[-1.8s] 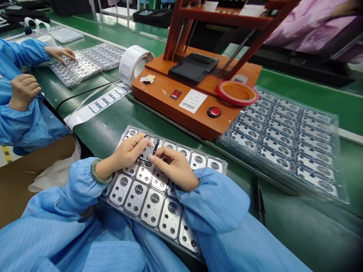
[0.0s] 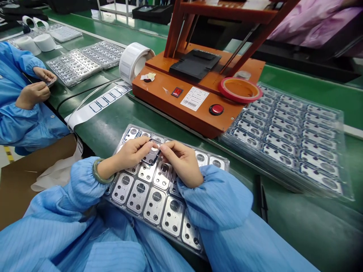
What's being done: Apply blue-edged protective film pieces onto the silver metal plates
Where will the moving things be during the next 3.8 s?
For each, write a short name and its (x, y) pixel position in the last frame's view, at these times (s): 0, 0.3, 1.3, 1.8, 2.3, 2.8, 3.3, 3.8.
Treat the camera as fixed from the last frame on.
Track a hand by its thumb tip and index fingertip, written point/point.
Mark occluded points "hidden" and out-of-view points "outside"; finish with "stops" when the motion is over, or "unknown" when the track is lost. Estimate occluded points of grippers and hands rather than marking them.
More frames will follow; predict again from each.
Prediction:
silver metal plate with blue-edged film: (152, 153) (151, 157) (148, 158) (149, 149) (150, 145) (156, 145) stops
left hand: (153, 143)/(154, 151) (154, 146)/(155, 150) (144, 147)/(148, 149) (148, 135)/(147, 141) (148, 133)/(148, 137) (146, 130)/(146, 131) (130, 119)/(129, 113) (94, 108)/(86, 109)
right hand: (159, 145)/(161, 155) (158, 148)/(161, 158) (150, 156)/(156, 159) (154, 150)/(155, 151) (156, 155)/(156, 154) (161, 145)/(164, 139) (160, 146)/(158, 151) (169, 138)/(168, 142)

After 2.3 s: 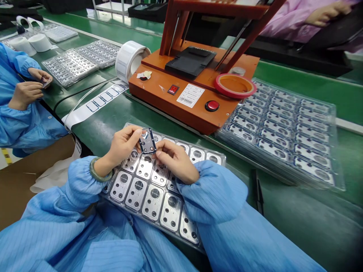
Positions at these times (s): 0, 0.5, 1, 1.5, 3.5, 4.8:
blue-edged protective film piece: hidden hidden hidden hidden (164, 143) (174, 143)
left hand: (145, 130)/(145, 135) (143, 128)/(144, 129) (128, 117)/(126, 111) (92, 108)/(84, 109) (166, 148)/(158, 141) (170, 143)/(168, 138)
right hand: (153, 152)/(153, 151) (158, 142)/(161, 136) (157, 143)/(156, 148) (167, 135)/(166, 139) (194, 138)/(180, 142) (179, 146)/(179, 151)

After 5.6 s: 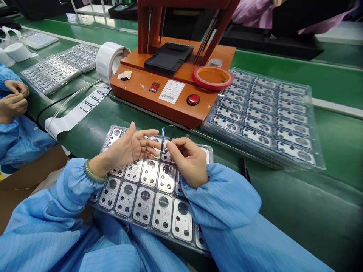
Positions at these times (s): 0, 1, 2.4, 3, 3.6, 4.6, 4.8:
blue-edged protective film piece: (162, 141) (161, 144) (155, 146) stops
left hand: (137, 121)/(160, 133) (154, 145)/(153, 140) (152, 146)/(149, 149) (152, 147)/(150, 151) (152, 148)/(150, 152) (147, 149)/(151, 148) (147, 149)/(150, 148)
right hand: (167, 143)/(168, 149) (167, 147)/(167, 151) (159, 150)/(162, 157) (158, 150)/(162, 157) stops

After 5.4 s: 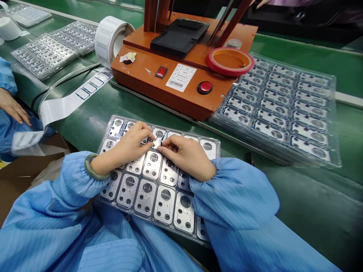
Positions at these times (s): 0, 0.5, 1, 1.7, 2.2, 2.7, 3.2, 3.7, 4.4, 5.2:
silver metal plate with holes: (158, 139) (159, 138) (163, 132) (167, 127) (166, 128) (165, 129) (162, 131) (159, 135) (156, 137) (154, 139)
blue-edged protective film piece: (159, 140) (159, 139) (163, 133) (167, 129) (166, 129) (165, 130) (162, 133) (159, 136) (156, 138) (154, 140)
left hand: (151, 142)/(154, 140) (152, 139)/(154, 139) (151, 132)/(155, 129) (160, 137)/(160, 133) (162, 143)/(161, 135) (163, 142)/(157, 140) (157, 136)/(153, 139) (154, 134)/(149, 140) (150, 131)/(152, 135) (149, 131)/(153, 131)
right hand: (160, 147)/(164, 149) (160, 143)/(165, 146) (165, 139)/(169, 140) (168, 137)/(172, 139) (169, 139)/(170, 141) (168, 140)/(169, 142) (165, 142)/(168, 144) (162, 145)/(165, 147) (160, 146)/(163, 149) (160, 148)/(161, 150)

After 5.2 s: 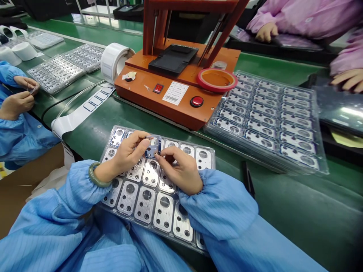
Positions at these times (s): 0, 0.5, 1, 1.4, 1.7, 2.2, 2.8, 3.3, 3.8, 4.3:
silver metal plate with holes: (152, 147) (150, 149) (151, 152) (148, 147) (150, 147) (153, 155) (152, 165) (151, 166) (157, 165) (153, 147)
blue-edged protective film piece: (152, 148) (150, 150) (151, 153) (148, 148) (150, 148) (153, 157) (152, 166) (151, 167) (157, 166) (153, 148)
left hand: (147, 140)/(151, 140) (146, 138)/(149, 142) (150, 138)/(151, 144) (147, 134)/(148, 139) (148, 135)/(149, 139) (152, 144)/(151, 149) (154, 151)/(150, 158) (152, 156)/(151, 158) (147, 155)/(156, 152) (148, 136)/(146, 141)
right hand: (158, 155)/(159, 158) (158, 158)/(155, 158) (156, 164)/(155, 158) (167, 152)/(160, 150) (157, 155)/(157, 159) (158, 155)/(162, 163) (160, 156)/(164, 167) (154, 163)/(161, 172) (158, 159)/(167, 168) (157, 154)/(160, 162)

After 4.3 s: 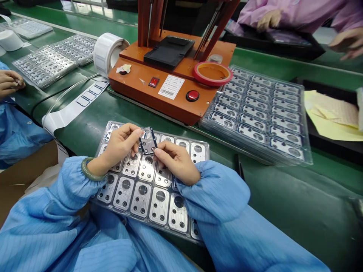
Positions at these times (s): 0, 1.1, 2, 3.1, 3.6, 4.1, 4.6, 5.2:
blue-edged protective film piece: hidden hidden (74, 95) (74, 95) (76, 93) (73, 90) (127, 108) (178, 145)
left hand: (144, 130)/(141, 136) (144, 130)/(143, 134) (137, 126)/(140, 127) (87, 101)/(71, 95) (84, 99)/(74, 95) (93, 98)/(94, 97) (134, 114)/(135, 110) (168, 143)/(167, 129)
right hand: (153, 149)/(156, 156) (157, 150)/(154, 148) (157, 140)/(155, 145) (154, 143)/(153, 147) (154, 143)/(153, 147) (154, 143)/(152, 147) (156, 143)/(155, 148) (189, 147)/(182, 144)

